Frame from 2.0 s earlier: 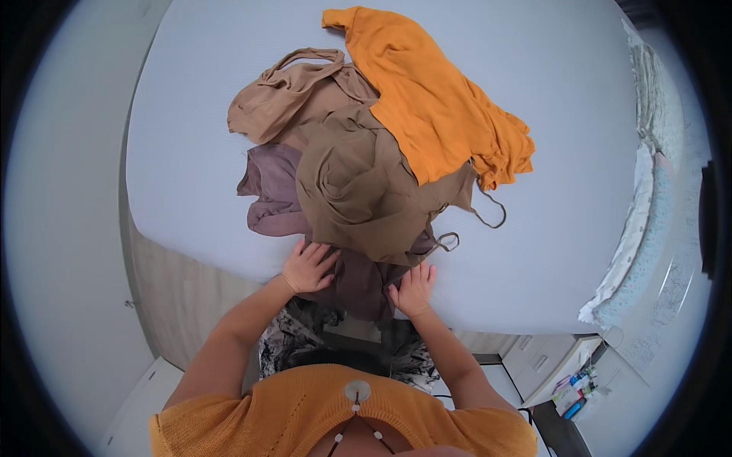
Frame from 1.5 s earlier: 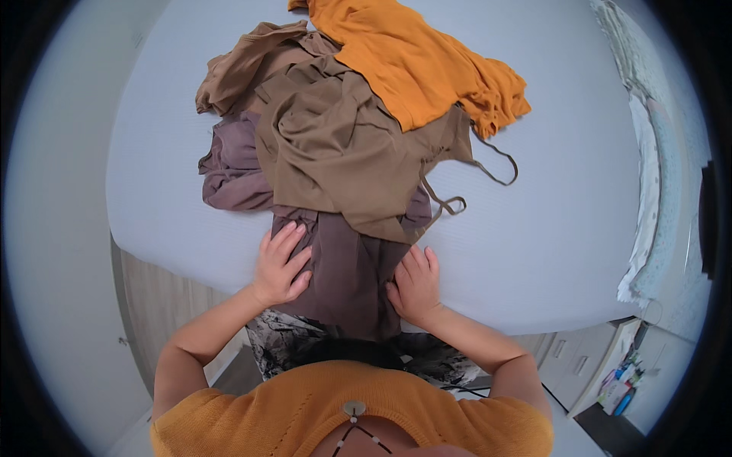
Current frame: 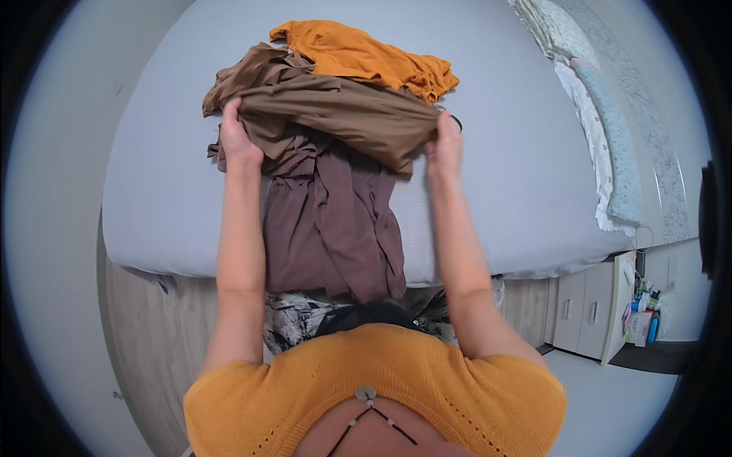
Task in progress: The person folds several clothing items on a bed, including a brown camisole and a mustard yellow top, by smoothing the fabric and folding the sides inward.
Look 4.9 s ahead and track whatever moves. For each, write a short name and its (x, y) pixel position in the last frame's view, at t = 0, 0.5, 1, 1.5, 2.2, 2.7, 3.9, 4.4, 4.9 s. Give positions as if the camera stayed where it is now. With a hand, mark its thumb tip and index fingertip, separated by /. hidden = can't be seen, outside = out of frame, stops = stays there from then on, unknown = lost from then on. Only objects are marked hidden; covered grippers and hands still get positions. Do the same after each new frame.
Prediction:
olive-brown camisole with thin straps: (341, 117) (503, 141) (456, 187) (458, 186) (464, 208) (470, 209) (507, 191) (539, 109) (466, 171)
left hand: (239, 97)/(252, 86) (315, 11)/(358, 9) (396, 110)/(401, 114) (393, 97)/(395, 96) (401, 169)/(405, 171) (412, 164)/(397, 152) (418, 78)/(418, 65) outside (479, 292)/(479, 286)
right hand: (444, 112)/(430, 115) (634, 145)/(618, 126) (529, 147)/(517, 145) (524, 141)/(531, 119) (538, 195)/(527, 189) (540, 179)/(535, 174) (600, 165)/(599, 166) (627, 111)/(623, 111) (551, 191)/(550, 188)

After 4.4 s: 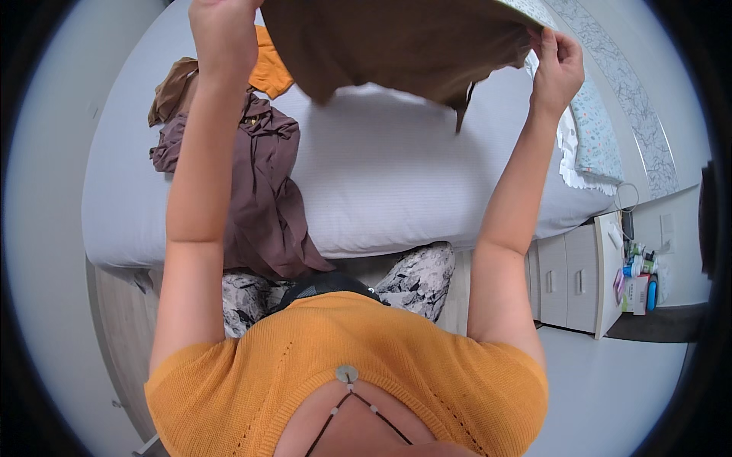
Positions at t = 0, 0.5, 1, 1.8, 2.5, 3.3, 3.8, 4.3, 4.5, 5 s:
olive-brown camisole with thin straps: (395, 43) (398, 139) (399, 138) (378, 146) (383, 181) (382, 178) (377, 174) (377, 174) (378, 172) (380, 178)
left hand: outside (399, 256)/(399, 249) (316, 102)/(311, 96) (263, 106)/(263, 108) (314, 153)/(313, 149) (339, 116)/(338, 108) (323, 111)/(304, 92) (309, 138)/(303, 140) (317, 157)/(306, 155) (304, 170)/(304, 146)
right hand: (545, 30)/(544, 33) (497, 148)/(497, 145) (449, 183)/(458, 169) (408, 227)/(402, 210) (470, 181)/(464, 176) (453, 139)/(451, 146) (458, 139)/(464, 140) (445, 169)/(449, 182) (440, 175)/(448, 182) (452, 189)/(466, 172)

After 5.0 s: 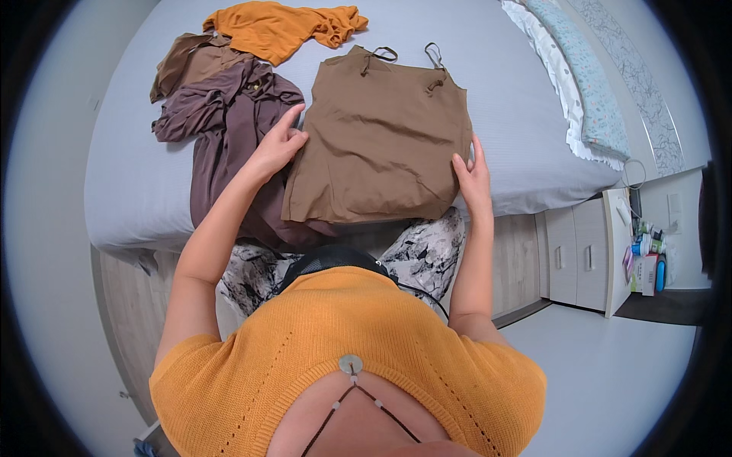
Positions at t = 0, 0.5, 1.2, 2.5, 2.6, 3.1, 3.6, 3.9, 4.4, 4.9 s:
olive-brown camisole with thin straps: (384, 139) (387, 135) (392, 99) (396, 134) (397, 134) (392, 135) (393, 134) (395, 133) (363, 104) (333, 122)
left hand: (307, 133)/(307, 111) (282, 97)/(300, 103) (309, 91)/(303, 92) (329, 118)/(316, 99) (335, 118)/(333, 92) (311, 149)/(311, 122) (321, 116)/(303, 106) (342, 135)/(340, 107) (343, 160)/(347, 138) (293, 129)/(292, 111)
right hand: (459, 152)/(472, 136) (491, 147)/(474, 142) (468, 143)/(469, 142) (477, 144)/(484, 130) (476, 136)/(479, 123) (479, 145)/(476, 134) (470, 133)/(477, 129) (457, 146)/(470, 125) (329, 138)/(322, 100) (357, 163)/(353, 142)

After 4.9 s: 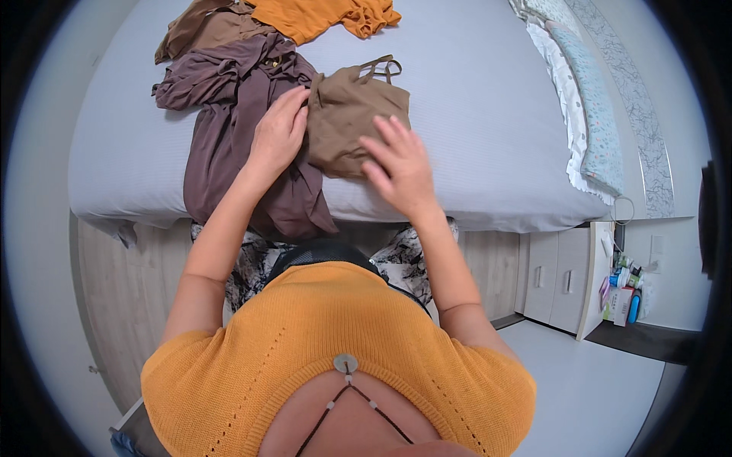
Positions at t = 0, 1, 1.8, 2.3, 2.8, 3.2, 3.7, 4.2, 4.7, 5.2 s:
olive-brown camisole with thin straps: (355, 117) (419, 104) (496, 103) stops
tan tank top: (206, 27) (206, 27) (206, 27) (206, 29) outside (396, 100) (388, 98) (393, 100) (375, 62) (366, 10)
mauve-purple garment: (234, 120) (234, 120) (234, 120) (234, 120) (234, 120) (255, 125) (204, 117) (175, 121) stops
left hand: (309, 115)/(311, 96) (339, 138)/(343, 119) (255, 84)/(250, 71) (221, 80)/(218, 71) (279, 101)/(266, 73) (262, 105)/(247, 71) (157, 37)/(165, 24) (335, 78)/(326, 72) outside outside
right hand: (372, 163)/(371, 141) (459, 127)/(466, 101) (363, 91)/(355, 82) (239, 35)/(242, 22) outside (478, 120)/(488, 108) (461, 112)/(457, 103) (444, 90)/(458, 79) (464, 61)/(464, 63) outside

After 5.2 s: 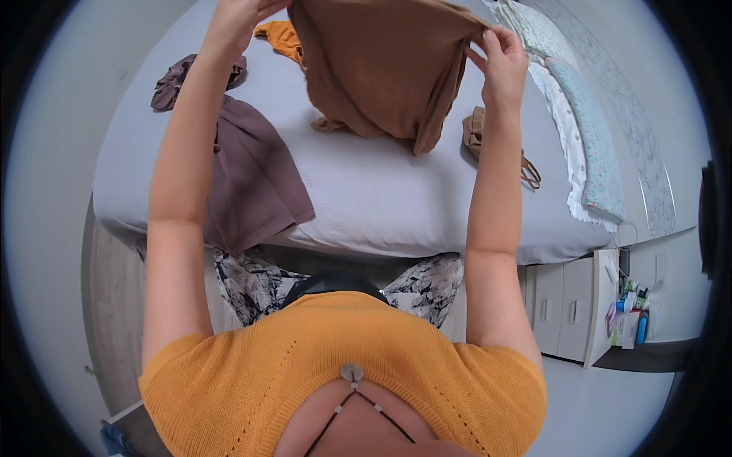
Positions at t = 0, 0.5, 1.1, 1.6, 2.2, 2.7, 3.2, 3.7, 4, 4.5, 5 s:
olive-brown camisole with thin straps: (475, 134) (475, 134) (475, 134) (475, 134) (475, 134) (475, 134) (475, 134) (475, 134) (475, 134) (475, 134) (490, 122)
tan tank top: (383, 66) (364, 69) (342, 118) (350, 120) (355, 138) (353, 151) (354, 152) (366, 143) (413, 166) (424, 178) (417, 178)
left hand: outside (279, 118)/(277, 112) (336, 148)/(326, 114) (303, 188)/(313, 146) (259, 217)/(269, 200) (299, 240)/(308, 223) (303, 218)/(321, 199) (359, 211)/(375, 197) (470, 257)/(485, 238) (350, 122)/(350, 112) (354, 128)/(354, 118)
right hand: (486, 28)/(485, 25) (453, 113)/(453, 108) (390, 122)/(397, 113) (487, 163)/(477, 147) (519, 198)/(511, 198) (511, 196)/(506, 195) (440, 188)/(445, 183) (458, 132)/(463, 125) (510, 130)/(508, 119) (519, 158)/(518, 164) (493, 139)/(505, 133)

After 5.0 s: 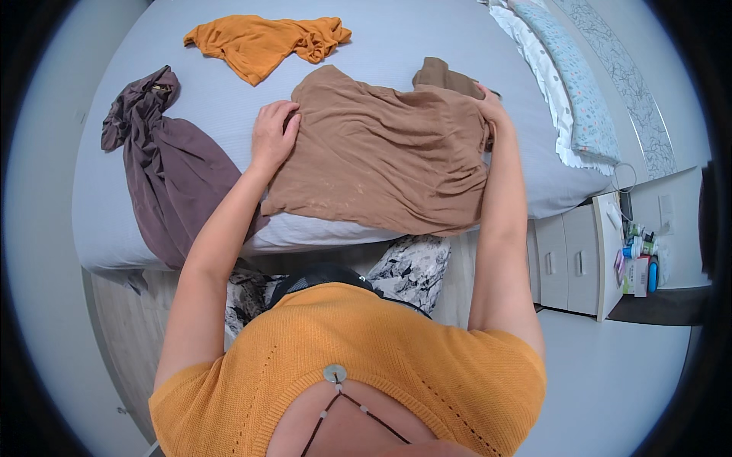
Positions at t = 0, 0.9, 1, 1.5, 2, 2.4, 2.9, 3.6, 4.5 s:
olive-brown camisole with thin straps: (450, 78) (509, 100) stops
tan tank top: (383, 154) (383, 154) (377, 154) (374, 147) (369, 157) (366, 153) (370, 147) (379, 155) (379, 156)
left hand: (298, 116)/(296, 106) (305, 72)/(304, 77) (319, 67)/(316, 75) (269, 57)/(265, 56) (290, 60)/(290, 69) (332, 61)/(319, 67) (287, 65)/(281, 65) (299, 87)/(300, 78) (278, 90)/(279, 85)
right hand: (461, 94)/(475, 86) (475, 95)/(474, 89) (456, 94)/(458, 87) (464, 84)/(468, 83) (454, 77)/(459, 74) (450, 76)/(457, 77) (473, 76)/(478, 66) (480, 78)/(483, 68) (468, 105)/(467, 92)

